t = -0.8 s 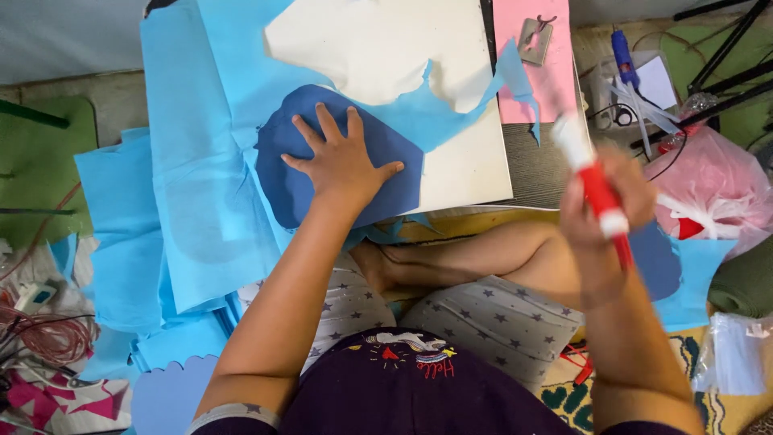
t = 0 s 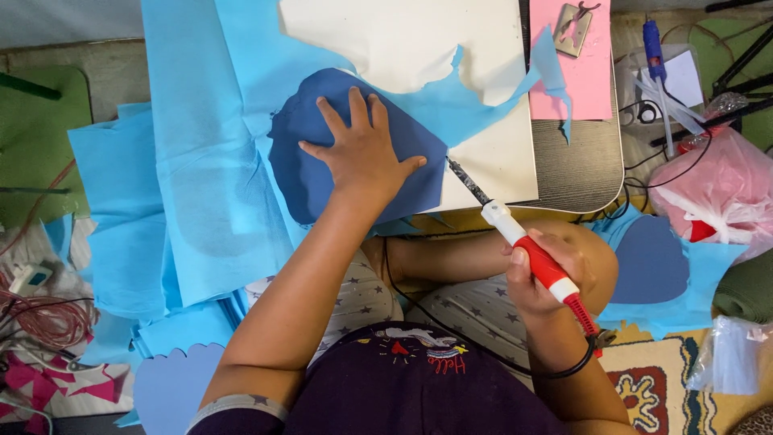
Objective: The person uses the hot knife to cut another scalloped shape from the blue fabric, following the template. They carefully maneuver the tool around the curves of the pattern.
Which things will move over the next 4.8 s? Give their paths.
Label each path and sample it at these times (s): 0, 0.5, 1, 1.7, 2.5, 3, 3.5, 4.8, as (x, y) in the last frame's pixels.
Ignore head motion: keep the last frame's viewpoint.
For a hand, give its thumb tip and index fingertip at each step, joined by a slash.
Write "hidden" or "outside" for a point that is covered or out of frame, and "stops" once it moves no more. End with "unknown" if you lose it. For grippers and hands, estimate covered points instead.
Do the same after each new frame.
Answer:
red and white hot knife: (519, 239) (514, 240) (485, 255) (481, 268) (614, 108) (508, 67) (496, 68) (507, 97)
left hand: (419, 165)/(371, 103) (420, 167)/(371, 103) (435, 156)/(374, 99) (436, 156)/(376, 99) (441, 152)/(373, 88) (447, 155)/(373, 90) stops
right hand: (514, 251)/(529, 236) (510, 249)/(527, 238) (479, 266)/(498, 253) (475, 281)/(493, 267) (633, 121)/(628, 98) (521, 71)/(514, 56) (502, 74)/(500, 56) (512, 106)/(510, 86)

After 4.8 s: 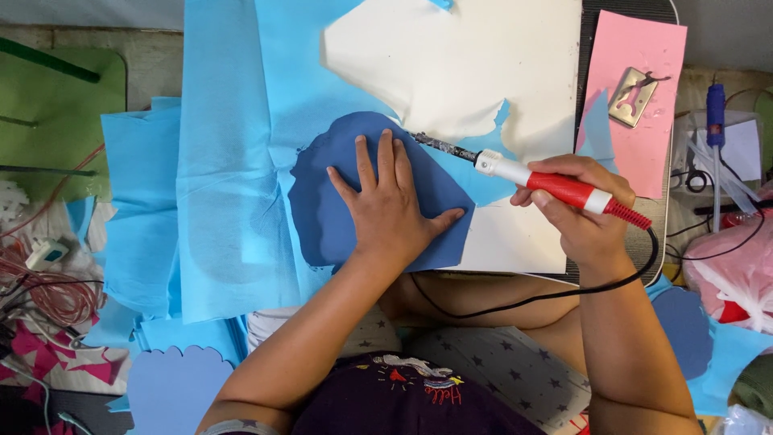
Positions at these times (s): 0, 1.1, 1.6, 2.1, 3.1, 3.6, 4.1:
red and white hot knife: (529, 179) (527, 182) (529, 196) (538, 199) (538, 216) (545, 235) (569, 258)
right hand: (533, 191)/(534, 168) (531, 194)/(532, 172) (535, 207)/(536, 187) (542, 212)/(544, 192) (546, 230)/(546, 210) (548, 249)/(553, 229) (572, 270)/(575, 251)

